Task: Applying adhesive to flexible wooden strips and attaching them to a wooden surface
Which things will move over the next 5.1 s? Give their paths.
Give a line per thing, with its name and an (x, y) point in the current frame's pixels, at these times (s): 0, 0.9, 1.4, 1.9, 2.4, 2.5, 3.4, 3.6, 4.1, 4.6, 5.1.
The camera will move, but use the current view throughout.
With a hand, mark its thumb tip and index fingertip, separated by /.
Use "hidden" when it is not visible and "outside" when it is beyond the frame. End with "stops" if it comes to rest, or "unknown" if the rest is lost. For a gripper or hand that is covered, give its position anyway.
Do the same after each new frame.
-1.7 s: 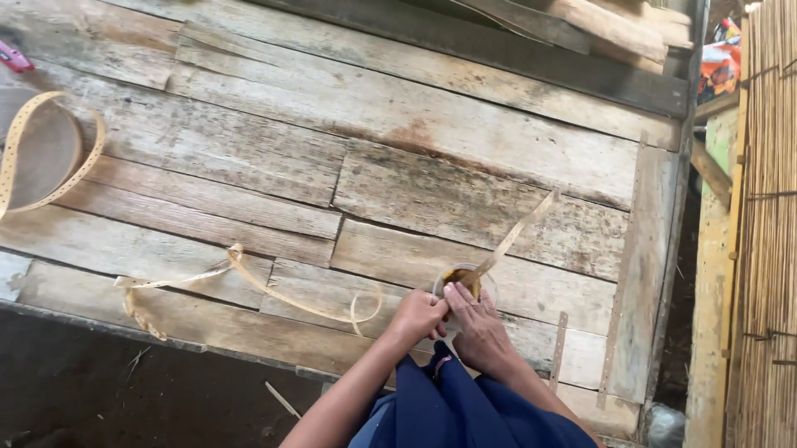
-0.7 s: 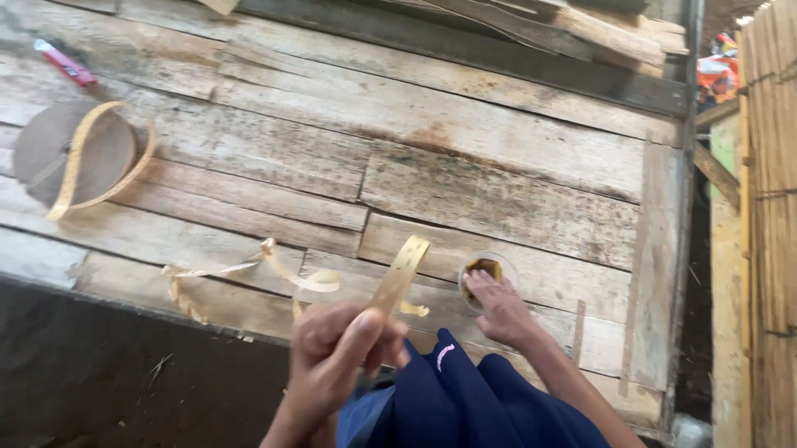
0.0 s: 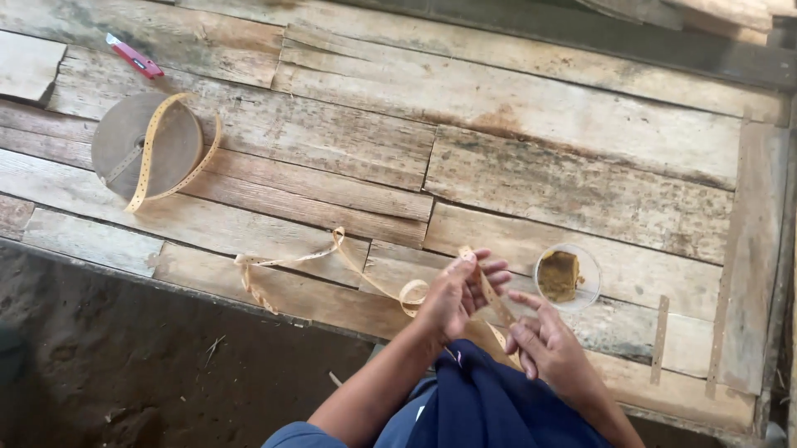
long perforated paper tape strip: (491, 296) (429, 278) (439, 260) (427, 250) (425, 251) (426, 251) (427, 249) (427, 250) (426, 250) (420, 267) (420, 270)
left hand: (472, 258)/(488, 254) (421, 212)/(431, 211) (450, 241)/(457, 232) (439, 200)/(443, 198) (442, 196)/(443, 191) (441, 195)/(443, 189) (447, 187)/(446, 178) (448, 182)/(444, 178) (434, 209)/(446, 194) (438, 213)/(448, 196) (436, 230)/(447, 196)
right hand: (514, 327)/(510, 297) (442, 385)/(438, 393) (427, 273)/(448, 257) (422, 249)/(417, 255) (423, 247)/(417, 253) (424, 247)/(418, 254) (426, 243)/(418, 251) stops

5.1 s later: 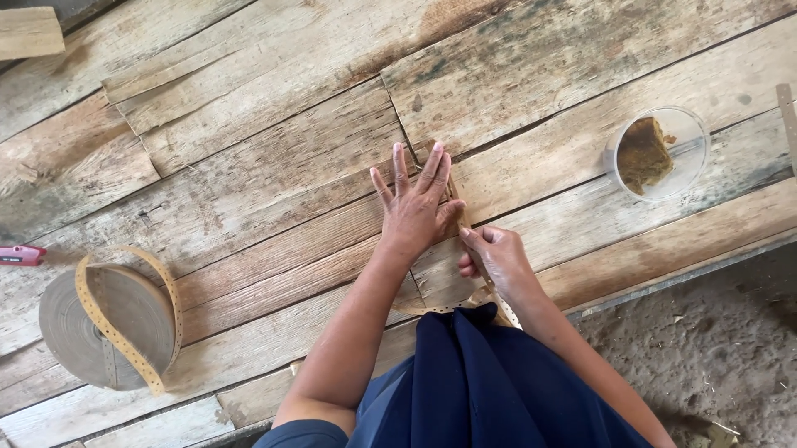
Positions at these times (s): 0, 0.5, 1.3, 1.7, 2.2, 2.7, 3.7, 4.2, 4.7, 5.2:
long perforated paper tape strip: (471, 246) (472, 249) (479, 271) (482, 282) (446, 305) (436, 307) (436, 307) (436, 307) (537, 271) (632, 214)
short perforated paper tape piece: hidden hidden hidden hidden (444, 192) (427, 186) (464, 252) stops
left hand: (464, 206)/(448, 158) (467, 202)/(451, 156) (475, 222)/(471, 195) (479, 243)/(470, 196) (477, 249)/(468, 197) (479, 257)/(453, 204) (479, 261)/(451, 196) (520, 177)/(505, 131) (503, 152)/(501, 105) (579, 266)/(588, 260)
right hand: (460, 230)/(463, 249) (463, 240)/(463, 258) (465, 248)/(465, 269) (467, 256)/(464, 271) (448, 266)/(446, 274) (439, 178)/(483, 159) (456, 237)/(497, 194) (507, 286)/(530, 279) (557, 297)/(564, 280) (688, 179)/(747, 160)

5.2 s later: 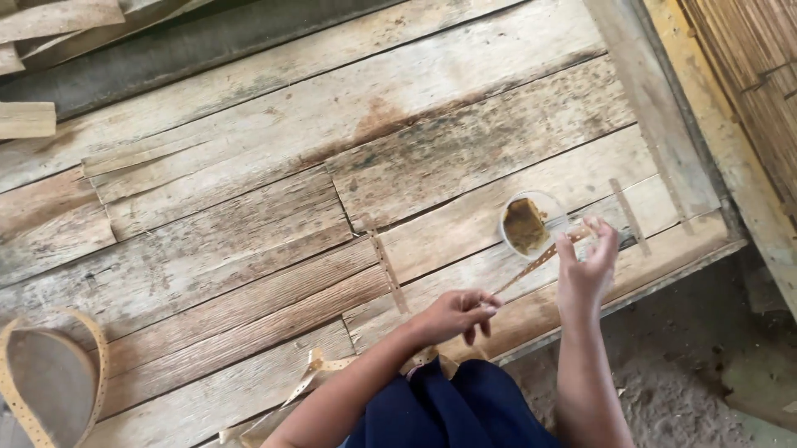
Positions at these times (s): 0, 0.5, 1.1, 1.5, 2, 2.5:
long perforated paper tape strip: (529, 268) (476, 311) (477, 236) (449, 254) (464, 223) (476, 216)
left hand: (493, 311)/(501, 307) (455, 330)/(469, 328) (414, 297)/(428, 315) (431, 274)/(443, 295) (431, 282)/(441, 298) (434, 275)/(447, 293)
right hand: (555, 235)/(590, 222) (492, 244)/(501, 230) (582, 140)/(586, 135) (474, 251)/(470, 212) (442, 296)/(434, 264) (455, 287)/(435, 261)

